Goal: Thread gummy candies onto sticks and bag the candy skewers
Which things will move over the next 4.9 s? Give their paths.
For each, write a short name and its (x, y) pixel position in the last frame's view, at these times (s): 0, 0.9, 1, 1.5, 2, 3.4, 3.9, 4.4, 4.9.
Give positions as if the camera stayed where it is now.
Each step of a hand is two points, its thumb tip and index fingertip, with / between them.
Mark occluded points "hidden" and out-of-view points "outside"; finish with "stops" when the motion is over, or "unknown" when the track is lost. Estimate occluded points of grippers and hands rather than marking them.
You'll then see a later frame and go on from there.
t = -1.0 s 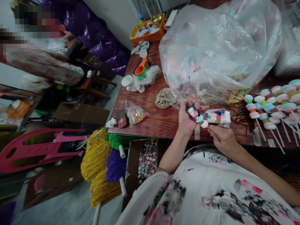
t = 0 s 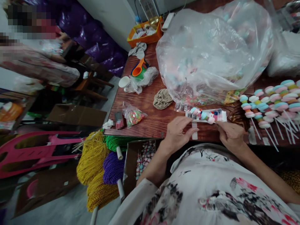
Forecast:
pastel candy skewer: (203, 115) (201, 100) (200, 102) (196, 113) (192, 114) (186, 115) (194, 108) (219, 125) (219, 122)
clear printed candy sleeve: (187, 109) (200, 118) (196, 118) (204, 121) (202, 123) (196, 123) stops
left hand: (199, 130)/(197, 119) (203, 128)/(204, 115) (205, 132)/(207, 118) (199, 131)/(205, 131) (200, 133)/(205, 131) (194, 130)/(193, 132) (196, 127)/(195, 124) (201, 129)/(193, 127) (204, 134)/(196, 130)
right hand: (219, 128)/(213, 124) (205, 119)/(208, 123) (206, 120)/(211, 124) (208, 126)/(211, 130) (206, 126)/(212, 128) (200, 125)/(200, 128) (204, 121)/(206, 129) (243, 128)/(236, 127) (247, 128)/(238, 123)

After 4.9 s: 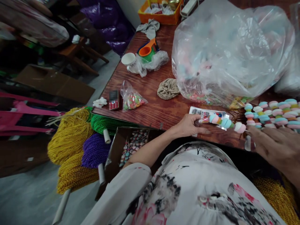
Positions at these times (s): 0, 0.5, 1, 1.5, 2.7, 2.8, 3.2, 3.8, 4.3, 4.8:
pastel candy skewer: (226, 123) (221, 127) (215, 128) (213, 127) (207, 132) (206, 134) (207, 126) (204, 131) (205, 134) (212, 108)
clear printed candy sleeve: (203, 119) (205, 126) (203, 126) (201, 127) (202, 132) (202, 133) (201, 126) (193, 128) (193, 130) (201, 96)
left hand: (208, 132)/(199, 127) (200, 129)/(201, 125) (204, 132)/(202, 127) (205, 133)/(203, 128) (210, 143)/(209, 137) (211, 145)/(212, 138) (200, 134)/(205, 121) (202, 132)/(202, 131) (208, 138)/(208, 132) (200, 111)/(192, 87)
right hand: (252, 134)/(247, 128) (251, 134)/(243, 133) (240, 134)/(235, 130) (238, 132)/(236, 131) (232, 130)/(231, 134) unknown

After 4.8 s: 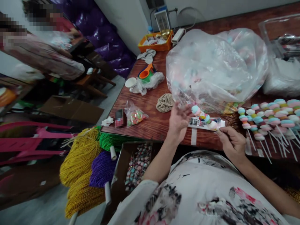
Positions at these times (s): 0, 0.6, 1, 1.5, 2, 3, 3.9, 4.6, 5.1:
pastel candy skewer: (204, 117) (195, 116) (196, 116) (197, 122) (198, 122) (196, 118) (195, 120) (195, 120) (190, 124)
clear printed candy sleeve: (188, 108) (184, 109) (185, 110) (188, 117) (188, 119) (187, 113) (186, 112) (186, 113) (183, 117)
left hand: (187, 122)/(181, 101) (177, 100)/(188, 109) (181, 102)/(188, 106) (184, 108)/(190, 112) (185, 110)/(190, 116) (190, 115)/(194, 112) (187, 114)/(195, 116) (184, 105)/(189, 112) (177, 107)/(185, 113)
right hand: (220, 133)/(218, 134) (208, 128)/(207, 132) (208, 127)/(208, 132) (215, 129)/(212, 128) (216, 127)/(213, 125) (207, 130)/(206, 134) (208, 135)/(204, 133) (208, 134)/(205, 131) (201, 137)/(201, 141)

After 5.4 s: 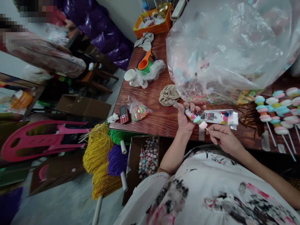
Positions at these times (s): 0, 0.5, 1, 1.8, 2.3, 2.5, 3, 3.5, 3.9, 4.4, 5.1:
pastel candy skewer: (195, 118) (198, 117) (193, 116) (195, 117) (193, 115) (194, 115) (194, 113) (203, 125) (215, 139) (206, 142) (192, 133)
clear printed candy sleeve: (187, 112) (190, 113) (189, 114) (190, 111) (189, 113) (190, 112) (191, 110) (203, 125) (215, 141) (205, 144) (191, 133)
left hand: (178, 100)/(188, 110) (190, 103)/(194, 113) (178, 99)/(186, 104) (195, 105)/(197, 116) (192, 103)/(193, 113) (194, 104)/(198, 116) (201, 108)/(205, 120) (211, 129)/(214, 124) (220, 128)/(218, 129) (218, 132)/(216, 137) (214, 147)/(212, 148)
right hand: (208, 131)/(209, 135) (213, 128)/(210, 128) (209, 126)/(206, 127) (203, 126)/(205, 132) (208, 129)/(207, 132) (205, 125)/(205, 130) (207, 128)/(205, 132) (229, 121)/(230, 128) (222, 129)/(223, 132) (217, 125)/(219, 127) (218, 144)/(221, 151)

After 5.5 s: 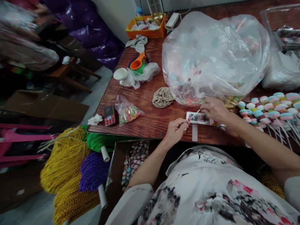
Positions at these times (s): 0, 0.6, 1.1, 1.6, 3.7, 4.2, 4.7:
pastel candy skewer: (180, 129) (182, 130) (192, 130) hidden (204, 118) (183, 132) (141, 165)
clear printed candy sleeve: (180, 129) (181, 131) (192, 132) hidden (203, 114) (183, 132) (140, 164)
gold twist tie: hidden (209, 97) (197, 119) (204, 123) (204, 138) (189, 131) (146, 163)
left hand: (188, 124)/(190, 126) (185, 120)/(187, 121) (200, 120)/(201, 123) (205, 125)/(203, 131) (213, 134)/(215, 131) (184, 138)/(188, 134) (143, 163)/(147, 162)
right hand: (203, 109)/(201, 112) (209, 100)/(209, 101) (203, 120)/(194, 120) (209, 125)/(199, 120) (209, 132)/(210, 138) (191, 137)/(191, 139) (189, 148)/(186, 148)

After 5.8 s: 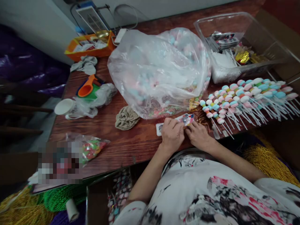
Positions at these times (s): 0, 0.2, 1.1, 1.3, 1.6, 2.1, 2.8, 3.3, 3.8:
clear printed candy sleeve: (179, 122) (178, 125) (178, 126) (178, 126) (179, 125) (194, 117) (194, 115) (175, 127) (176, 128)
pastel candy skewer: hidden hidden hidden (210, 111) (207, 110) (215, 105) hidden hidden hidden
left hand: (181, 125)/(182, 127) (181, 125)/(180, 128) (174, 128)/(176, 128) (176, 127)/(175, 129) (173, 127)/(174, 129) (197, 116)/(198, 118) (196, 113)/(197, 114) (184, 126)/(177, 128) (182, 132)/(179, 128)
right hand: (189, 133)/(185, 130) (196, 133)/(189, 130) unknown

